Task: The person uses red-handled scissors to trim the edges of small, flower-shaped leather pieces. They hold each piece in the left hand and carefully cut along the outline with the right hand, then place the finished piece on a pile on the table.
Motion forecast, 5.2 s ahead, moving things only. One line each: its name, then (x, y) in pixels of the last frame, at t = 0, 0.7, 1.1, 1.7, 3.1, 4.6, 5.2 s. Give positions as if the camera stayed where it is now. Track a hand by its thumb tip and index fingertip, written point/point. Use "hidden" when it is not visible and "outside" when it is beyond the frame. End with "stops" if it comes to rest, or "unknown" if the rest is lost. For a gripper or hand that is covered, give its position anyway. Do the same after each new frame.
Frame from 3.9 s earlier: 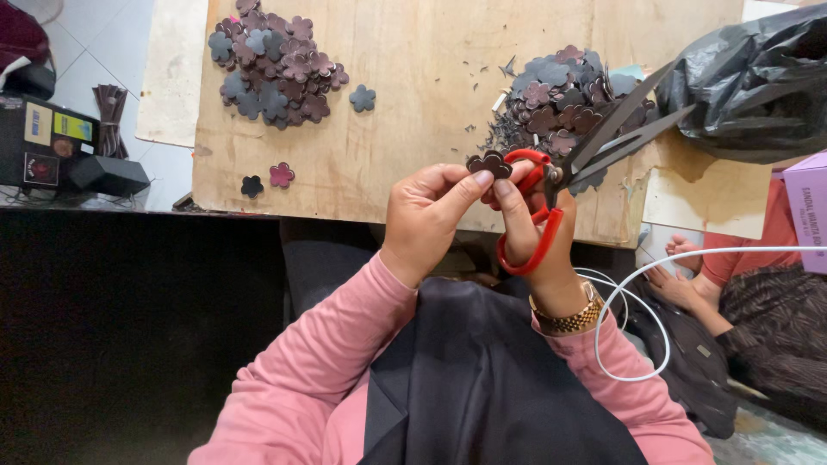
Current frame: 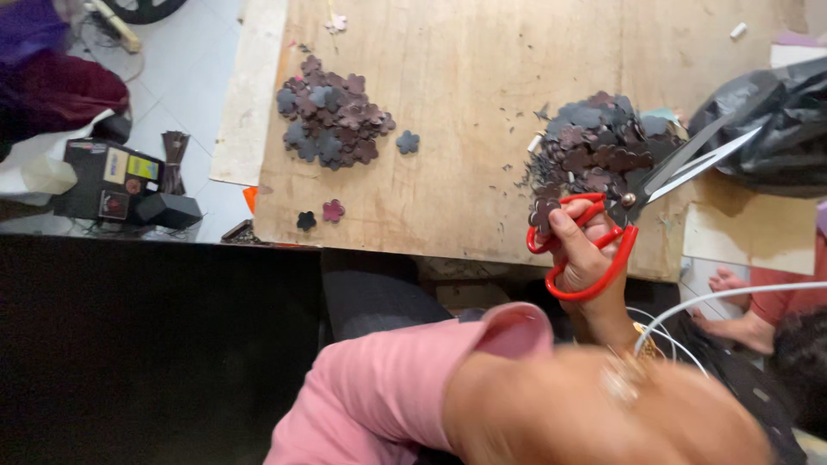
red-handled scissors: (627, 204) (676, 219) (639, 221) (529, 235) (524, 231) (514, 243) (515, 238)
dark brown leather flower: (545, 214) (544, 207) (531, 207) (514, 184) (513, 188) (510, 197) (514, 194)
right hand: (557, 217)/(566, 214) (594, 217)/(590, 215) (560, 236)/(567, 224) (497, 280)/(499, 236) (511, 266)/(494, 246) (523, 275)/(498, 278) (517, 272)/(495, 266)

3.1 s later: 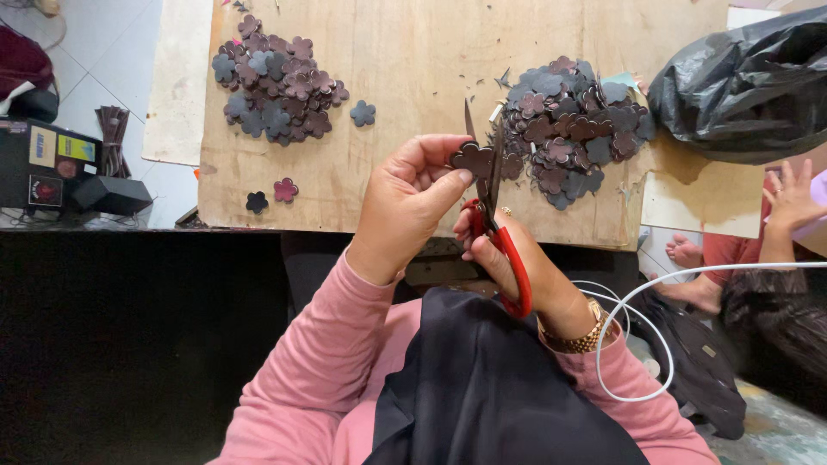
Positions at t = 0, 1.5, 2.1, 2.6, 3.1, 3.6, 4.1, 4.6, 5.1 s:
dark brown leather flower: (474, 161) (471, 172) (476, 168) (463, 160) (464, 166) (463, 172) (462, 174) (459, 173) (467, 175)
left hand: (463, 175)/(463, 146) (450, 181)/(423, 151) (457, 184)/(430, 159) (452, 178)/(446, 158) (455, 182)/(447, 172) (455, 188)/(451, 170) (453, 187)/(451, 170) (450, 183)/(446, 170) (458, 183)/(453, 175)
right hand: (475, 243)/(459, 222) (485, 252)/(463, 256) (480, 249)/(460, 243) (476, 261)/(450, 231) (477, 259)/(454, 213) (478, 261)/(456, 236) (483, 260)/(459, 245) (485, 257)/(463, 251) (485, 257)/(459, 241)

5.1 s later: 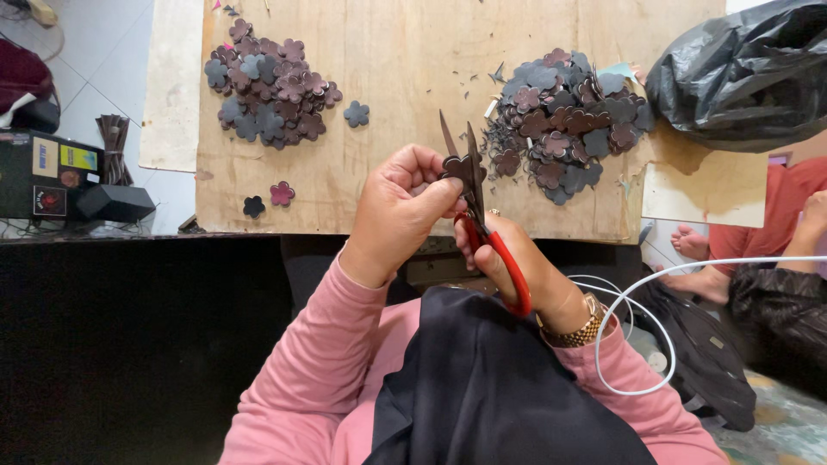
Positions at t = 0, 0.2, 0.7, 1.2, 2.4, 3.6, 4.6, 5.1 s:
dark brown leather flower: (463, 173) (462, 171) (461, 174) (471, 178) (479, 184) (469, 182) stops
left hand: (454, 181)/(449, 173) (454, 181)/(451, 172) (458, 188)/(457, 181) (462, 186)/(461, 181) (475, 191)/(471, 193) (465, 182)/(465, 180) stops

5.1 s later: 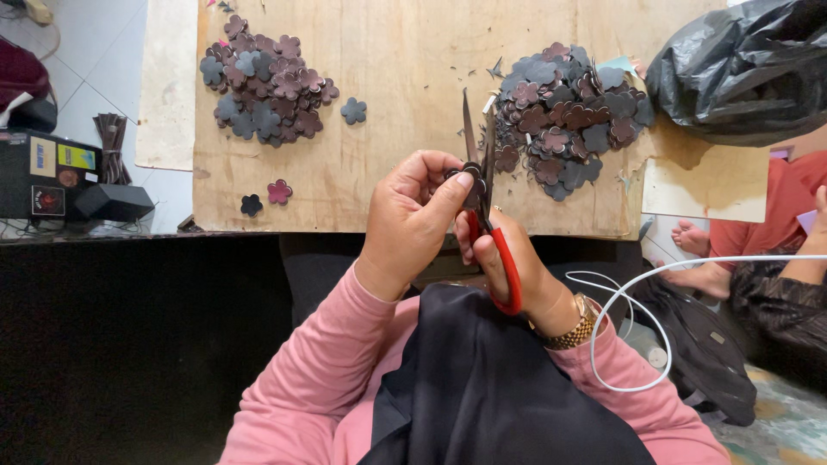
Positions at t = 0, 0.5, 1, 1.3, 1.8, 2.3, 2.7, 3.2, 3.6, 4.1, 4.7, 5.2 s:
red-handled scissors: (482, 205) (476, 208) (474, 208) (474, 208) (474, 207) (471, 208) (469, 209) (472, 210) (472, 210) (471, 211) (469, 211) (507, 195)
dark brown leather flower: (465, 182) (455, 183) (449, 179) (446, 178) (441, 173) (436, 164) (433, 161) (442, 168) (442, 168) (439, 167) (437, 165) (429, 166)
left hand: (463, 178)/(464, 171) (454, 176)/(456, 172) (450, 174)/(451, 171) (448, 172)/(448, 168) (447, 171)/(444, 162) (440, 171)/(427, 144) (434, 166)/(413, 133) (442, 175)/(420, 141) (443, 175)/(421, 143) (438, 173)/(415, 141) (432, 172)/(406, 136) (424, 170)/(424, 141)
right hand: (481, 244)/(460, 237) (479, 249)/(462, 245) (482, 248)/(449, 215) (481, 247)/(454, 230) (478, 244)/(465, 248) (468, 242)/(465, 250) (466, 242)/(464, 252) (478, 254)/(462, 244) (481, 251)/(464, 248) (471, 246)/(467, 250) (470, 250)/(468, 252) (505, 234)/(476, 235)

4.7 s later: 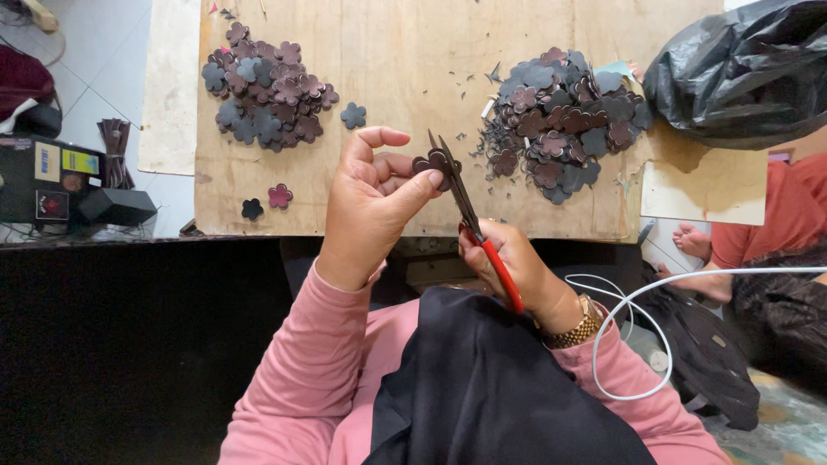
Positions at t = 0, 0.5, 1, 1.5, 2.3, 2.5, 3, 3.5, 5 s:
red-handled scissors: (468, 214) (506, 198) (477, 219) (489, 219) (480, 219) (481, 218) (487, 216) (487, 214) (478, 213)
dark brown leather flower: (435, 169) (428, 169) (444, 182) (471, 201) (469, 203) (470, 200) (478, 193) (476, 192) (461, 192)
left hand: (430, 176)/(405, 140) (423, 174)/(423, 145) (442, 177)/(448, 172) (465, 195)/(462, 192) (461, 195)/(460, 193) (461, 193)/(458, 190) (470, 189)/(469, 191) (471, 191)/(467, 189) (452, 183)/(450, 179)
right hand: (470, 253)/(467, 255) (504, 237)/(475, 238) (470, 268)/(449, 235) (488, 264)/(459, 224) (483, 265)/(453, 229) (481, 261)/(455, 228) (487, 261)/(458, 230) (484, 253)/(461, 235) (480, 251)/(470, 252)

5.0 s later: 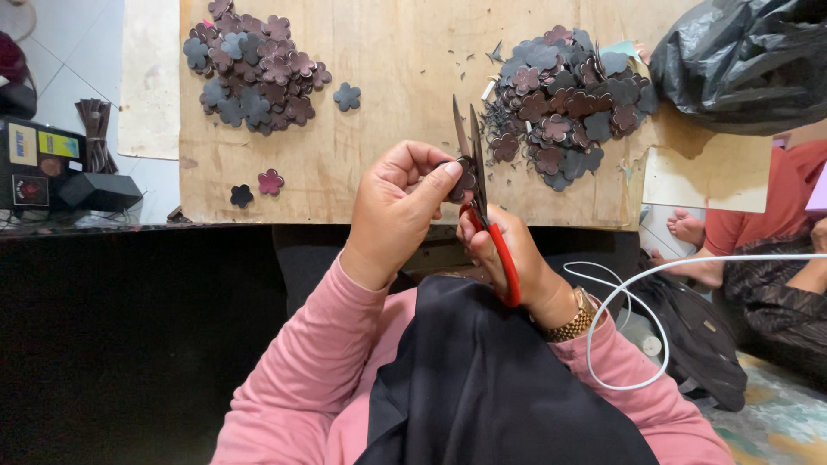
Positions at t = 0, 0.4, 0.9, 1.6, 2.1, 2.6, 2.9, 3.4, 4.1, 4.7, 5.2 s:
dark brown leather flower: (460, 178) (454, 173) (457, 175) (445, 172) (436, 169) (436, 164) (440, 167) (440, 166) (449, 168) (444, 165) (439, 164)
left hand: (451, 169)/(449, 165) (450, 166)/(447, 158) (453, 169)/(449, 162) (448, 168)/(438, 139) (442, 165)/(426, 125) (440, 163)/(430, 135) (442, 167)/(442, 151) (447, 167)/(429, 131) (453, 167)/(429, 136) (447, 168)/(419, 127) (442, 167)/(412, 121)
right hand: (480, 240)/(469, 240) (481, 238)/(465, 237) (482, 240)/(463, 234) (476, 236)/(466, 243) (470, 233)/(467, 246) (484, 238)/(461, 236) (477, 239)/(454, 233) (477, 240)/(445, 227) (478, 239)/(455, 232) (482, 244)/(467, 248) (473, 240)/(465, 247)

